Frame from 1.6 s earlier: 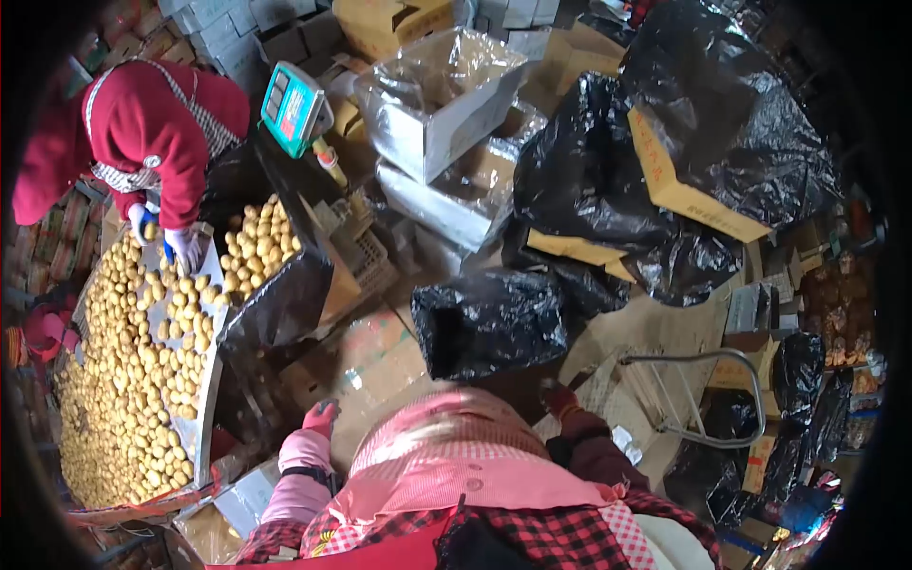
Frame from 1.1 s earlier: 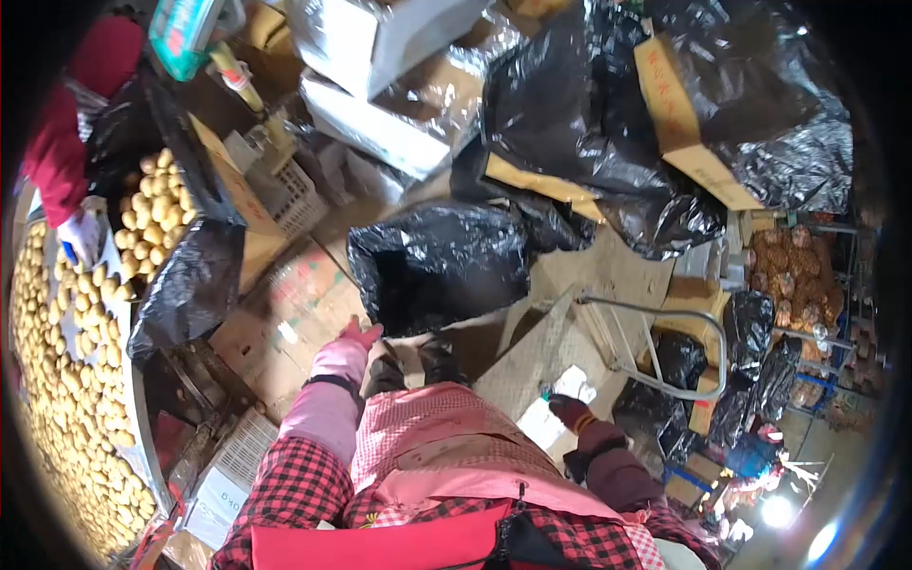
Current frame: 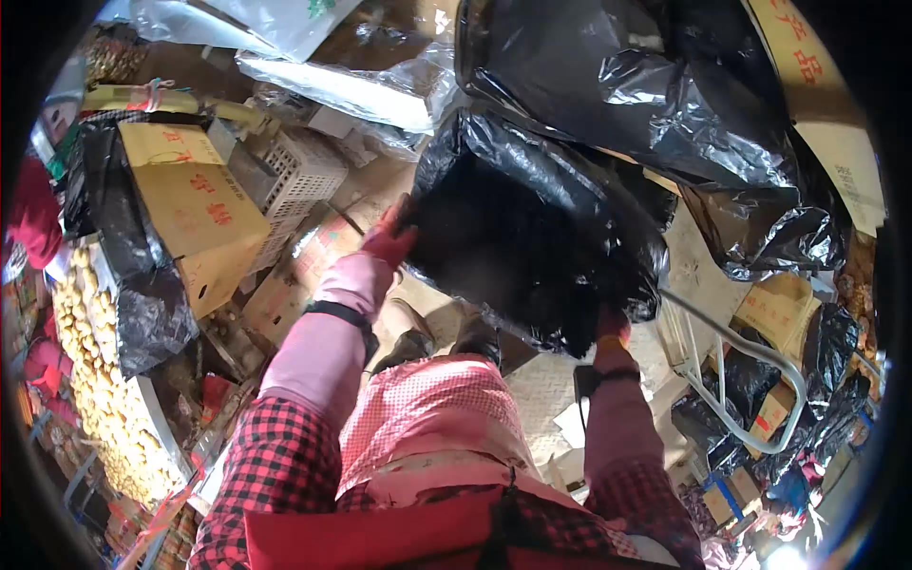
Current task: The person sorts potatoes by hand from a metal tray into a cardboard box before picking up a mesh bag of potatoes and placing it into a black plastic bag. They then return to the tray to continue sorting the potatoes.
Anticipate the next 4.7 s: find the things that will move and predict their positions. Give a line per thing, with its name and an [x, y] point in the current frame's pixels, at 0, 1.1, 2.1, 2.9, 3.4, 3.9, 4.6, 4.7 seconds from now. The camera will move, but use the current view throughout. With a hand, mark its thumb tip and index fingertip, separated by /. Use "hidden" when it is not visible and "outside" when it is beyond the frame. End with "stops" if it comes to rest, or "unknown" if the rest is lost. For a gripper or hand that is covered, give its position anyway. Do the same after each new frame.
box lined with black plastic bag: [536, 231] [324, 352] hidden hidden hidden hidden hidden hidden
left hand: [419, 239]/[407, 206] [274, 476]/[271, 465] [153, 439]/[144, 434] [138, 434]/[124, 425] [156, 451]/[150, 457] [156, 455]/[152, 459] [143, 446]/[133, 442] [150, 449]/[138, 446]
right hand: [597, 308]/[611, 309] [304, 384]/[286, 339] [251, 336]/[260, 308] [153, 419]/[155, 410] [116, 377]/[107, 363] [95, 383]/[94, 376] [138, 427]/[133, 421] [123, 401]/[118, 397]

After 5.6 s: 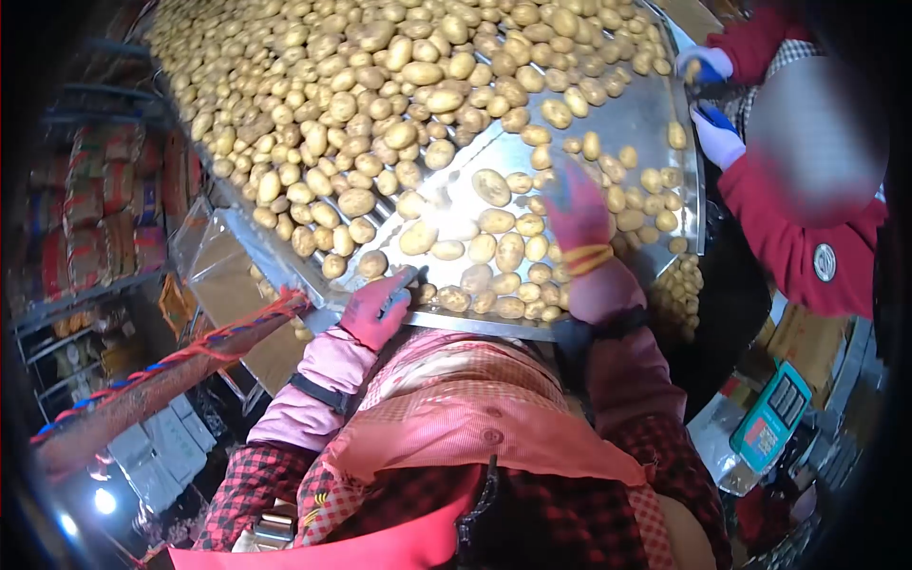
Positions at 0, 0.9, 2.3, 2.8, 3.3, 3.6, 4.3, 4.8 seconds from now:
pair of yellow potatoes: hidden [351, 341] [194, 437] hidden hidden hidden hidden hidden
left hand: [404, 301]/[406, 273] [327, 316]/[371, 310] [184, 442]/[184, 413] [283, 368]/[297, 349] [475, 316]/[492, 278] [395, 179]/[365, 147] [436, 291]/[432, 248] [378, 283]/[362, 246]
right hand: [544, 193]/[558, 159] [402, 268]/[410, 229] [387, 314]/[391, 304] [468, 358]/[472, 337] [497, 330]/[511, 297] [504, 298]/[521, 261] [521, 348]/[528, 323] [553, 281]/[566, 256]

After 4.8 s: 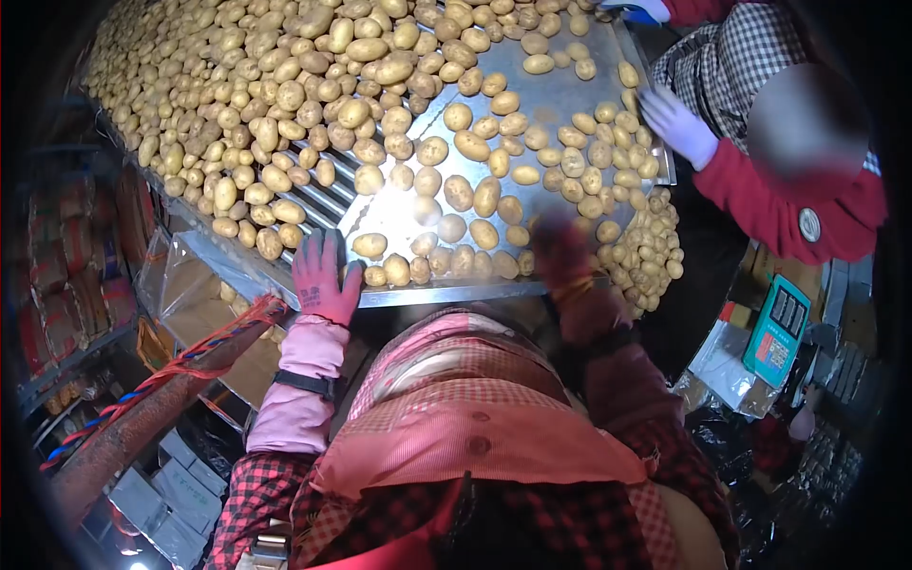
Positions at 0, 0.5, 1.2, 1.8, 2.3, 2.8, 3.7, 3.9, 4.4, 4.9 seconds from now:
pair of small potatoes: hidden hidden [419, 317] [331, 385] [243, 414] hidden hidden hidden hidden hidden
left hand: [356, 268]/[332, 233] [402, 263]/[394, 225] [403, 288]/[431, 270] [346, 381]/[346, 351] [251, 416]/[237, 394] [259, 349]/[280, 333] [316, 254]/[291, 228] [323, 264]/[294, 235] [324, 256]/[293, 228] [380, 245]/[417, 237]
right hand: [537, 231]/[546, 203] [537, 168]/[558, 138] [467, 255]/[477, 215] [364, 331]/[346, 320] [368, 347]/[371, 337] [466, 289]/[451, 285] [287, 36]/[279, 10] [281, 50]/[283, 33] [404, 137]/[401, 107] [435, 226]/[448, 175]

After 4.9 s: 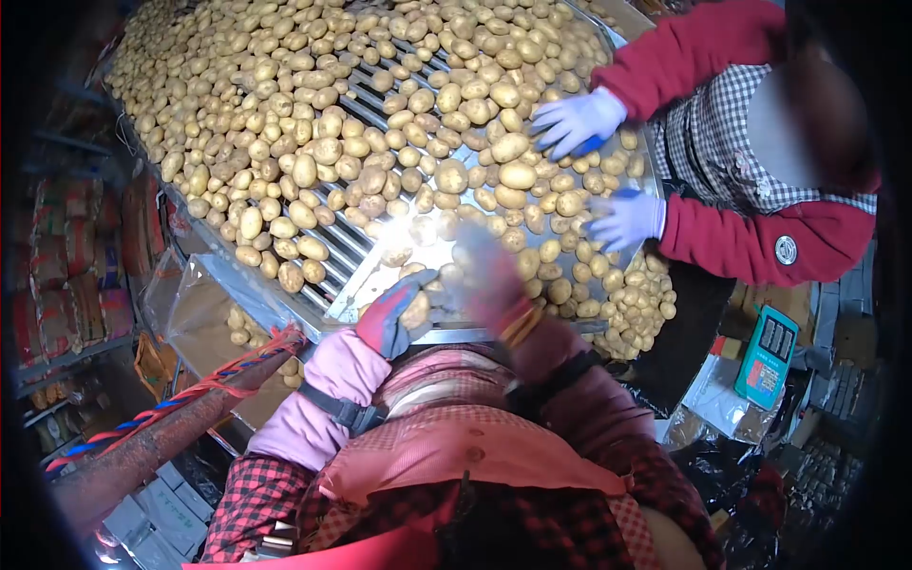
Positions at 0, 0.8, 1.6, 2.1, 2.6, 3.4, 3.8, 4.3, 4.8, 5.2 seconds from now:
brownish potato: [413, 309] [384, 325] [294, 457] [255, 445] hidden hidden hidden hidden hidden hidden
pair of large potatoes: hidden [447, 171] [281, 465] hidden hidden hidden hidden hidden hidden hidden
handful of yellow potatoes: hidden hidden hidden hidden hidden [422, 264] [438, 313] [414, 279] [381, 298] [372, 334]
left hand: [411, 286]/[442, 280] [365, 309]/[387, 290] [292, 453]/[283, 432] [249, 444]/[240, 433] [308, 383]/[326, 372] [409, 252]/[414, 230] [424, 289]/[449, 283] [422, 254]/[448, 248] [414, 287]/[413, 253] [404, 333]/[399, 290]
right hand: [458, 272]/[472, 226] [456, 173]/[439, 157] [262, 428]/[255, 450] [311, 428]/[308, 421] [485, 355]/[478, 337] [440, 270]/[445, 231] [514, 277]/[532, 242] [492, 125]/[507, 103] [406, 243]/[399, 213] [365, 270]/[356, 242]

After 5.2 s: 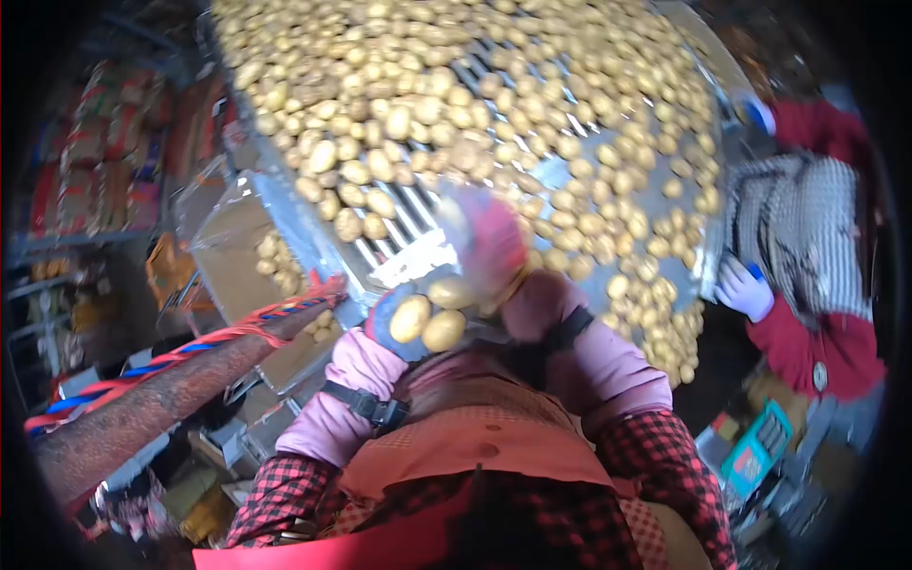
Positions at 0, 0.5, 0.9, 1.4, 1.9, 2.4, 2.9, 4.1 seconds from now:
handful of yellow potatoes: [432, 315] [347, 371] hidden hidden hidden hidden hidden hidden
left hand: [466, 324]/[473, 279] [371, 369]/[364, 352] [247, 312]/[269, 304] [497, 289]/[503, 243] [515, 177]/[504, 136] [437, 271]/[428, 231] [439, 268]/[422, 229] [434, 319]/[452, 311]
right hand: [439, 246]/[440, 213] [466, 290]/[454, 276] [504, 338]/[521, 305] [545, 301]/[565, 272] [551, 406]/[557, 381] [542, 319]/[559, 289] [585, 329]/[592, 304] [503, 337]/[497, 316]

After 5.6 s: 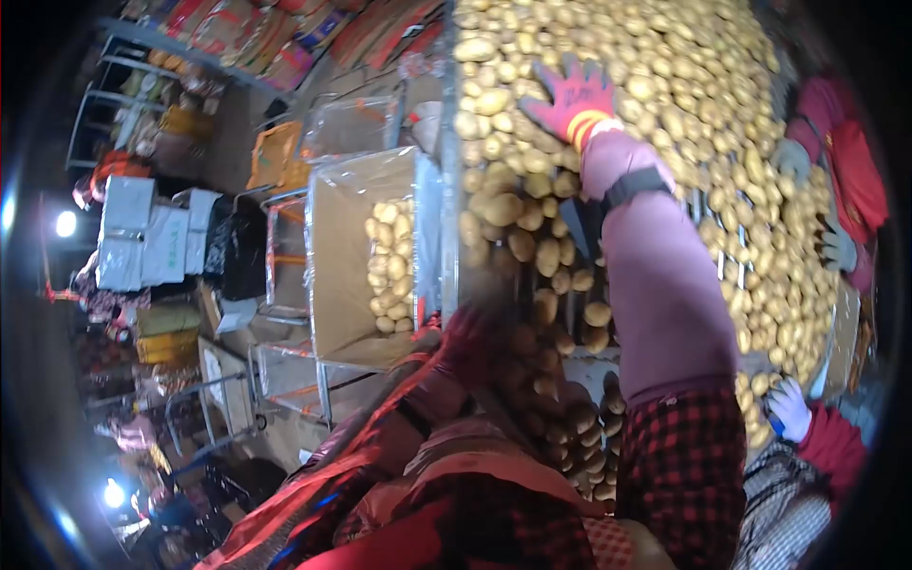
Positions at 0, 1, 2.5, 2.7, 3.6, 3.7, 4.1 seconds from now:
blemished yellow potato: hidden hidden [517, 425] [523, 449] [373, 445] [342, 424] [273, 178]
brownish potato: hidden hidden hidden [551, 438] [395, 429] [353, 400] hidden
left hand: [504, 351]/[510, 320] [570, 350]/[573, 303] [538, 413]/[548, 420] [554, 435]/[563, 442] [378, 423]/[405, 424] [339, 399]/[361, 394] [281, 224]/[285, 203]
right hand: [529, 109]/[542, 67] [620, 451]/[662, 440] [614, 422]/[643, 410] [563, 448]/[590, 432] [506, 455]/[525, 432] [496, 458]/[513, 437] [495, 482]/[519, 464]

